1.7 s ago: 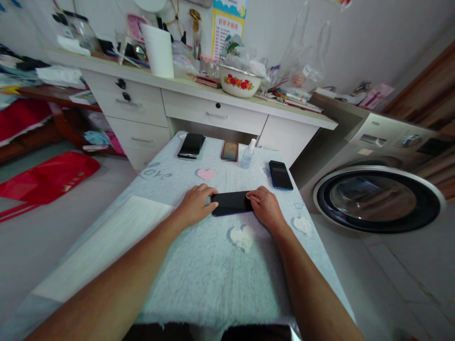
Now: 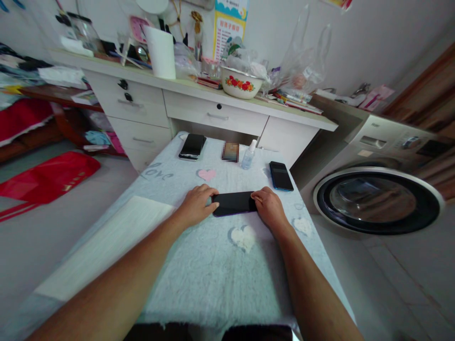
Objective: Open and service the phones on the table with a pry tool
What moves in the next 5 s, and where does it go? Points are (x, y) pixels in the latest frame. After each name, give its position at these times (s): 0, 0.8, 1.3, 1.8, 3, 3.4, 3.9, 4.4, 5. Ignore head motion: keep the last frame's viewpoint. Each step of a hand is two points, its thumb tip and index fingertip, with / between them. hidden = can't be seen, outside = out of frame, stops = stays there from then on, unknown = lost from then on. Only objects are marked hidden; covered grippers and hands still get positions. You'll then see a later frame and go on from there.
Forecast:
small thin pry tool: (253, 196) (245, 197) (242, 203) (251, 201) (248, 197) (249, 195) (250, 194) (247, 194) (235, 198)
right hand: (256, 197)/(250, 197) (249, 200)/(243, 203) (247, 206)/(240, 208) (255, 203)/(248, 205) (252, 198)/(245, 198) (253, 196)/(248, 196) (253, 194)/(249, 197) (250, 194)/(245, 195) (238, 199)/(232, 199)

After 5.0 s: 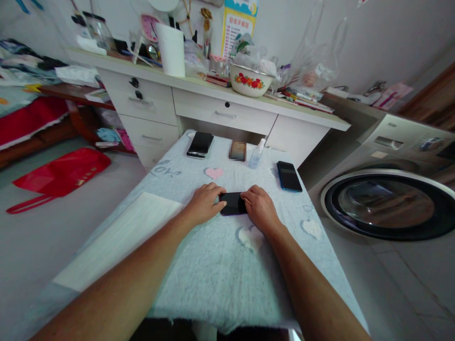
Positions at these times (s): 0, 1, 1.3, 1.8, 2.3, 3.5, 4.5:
small thin pry tool: (243, 197) (249, 194) (245, 196) (253, 194) (244, 197) (253, 194) (247, 196)
right hand: (246, 198)/(240, 198) (252, 195)/(246, 196) (248, 197)/(242, 197) (256, 194)/(250, 194) (246, 197)/(241, 197) (256, 195)/(250, 195) (249, 196)/(244, 197)

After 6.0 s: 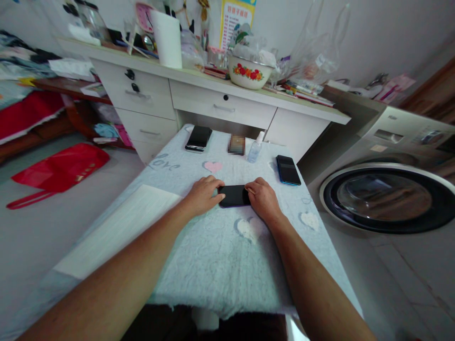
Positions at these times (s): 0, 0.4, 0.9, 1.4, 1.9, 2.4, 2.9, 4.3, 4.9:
small thin pry tool: (247, 189) (248, 189) (247, 188) (247, 188) (249, 188) (238, 192) (248, 189) (244, 188) (252, 186)
right hand: (250, 189)/(244, 189) (250, 189)/(244, 190) (249, 189)/(243, 189) (249, 189)/(243, 190) (252, 188)/(246, 189) (241, 193)/(235, 193) (251, 191)/(245, 191) (245, 188)/(240, 188) (255, 187)/(249, 186)

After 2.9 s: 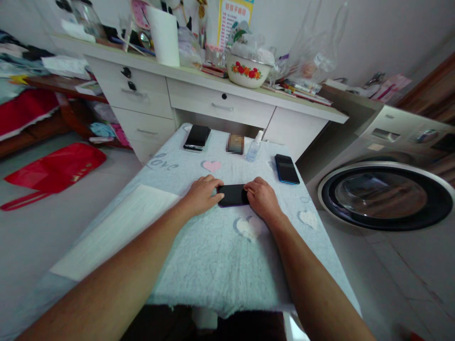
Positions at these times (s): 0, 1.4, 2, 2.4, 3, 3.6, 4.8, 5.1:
small thin pry tool: (247, 189) (243, 187) (251, 185) (254, 184) stops
right hand: (250, 190)/(244, 190) (244, 187)/(239, 187) (253, 186)/(248, 185) (256, 185)/(252, 185) stops

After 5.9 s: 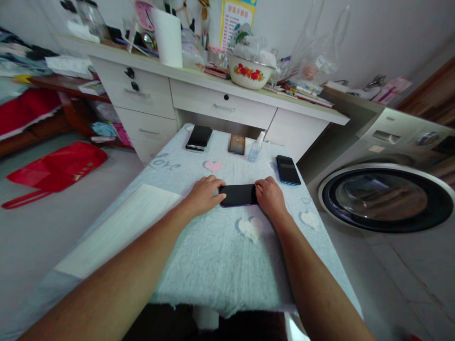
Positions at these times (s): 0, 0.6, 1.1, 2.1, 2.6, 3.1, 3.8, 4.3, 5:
small thin pry tool: (257, 185) (257, 184) (253, 186) (255, 184) (246, 186) stops
right hand: (259, 186)/(254, 186) (259, 186)/(254, 186) (255, 187)/(249, 187) (257, 185)/(252, 186) (248, 187)/(243, 188) stops

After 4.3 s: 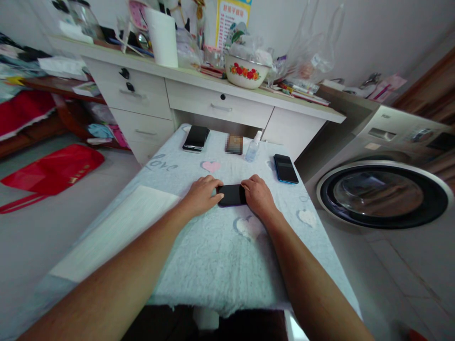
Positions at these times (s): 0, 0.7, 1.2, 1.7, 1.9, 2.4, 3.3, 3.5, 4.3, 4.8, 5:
small thin pry tool: (244, 186) (245, 186) (247, 185) (243, 185) (241, 185) (233, 186) (230, 186) (233, 186) (228, 186) stops
right hand: (245, 186)/(240, 186) (246, 185)/(241, 186) (249, 185)/(243, 186) (245, 185)/(241, 187) (242, 185)/(238, 187) (235, 188)/(230, 189) (233, 188)/(227, 189) (235, 188)/(230, 189) (230, 188)/(225, 188) stops

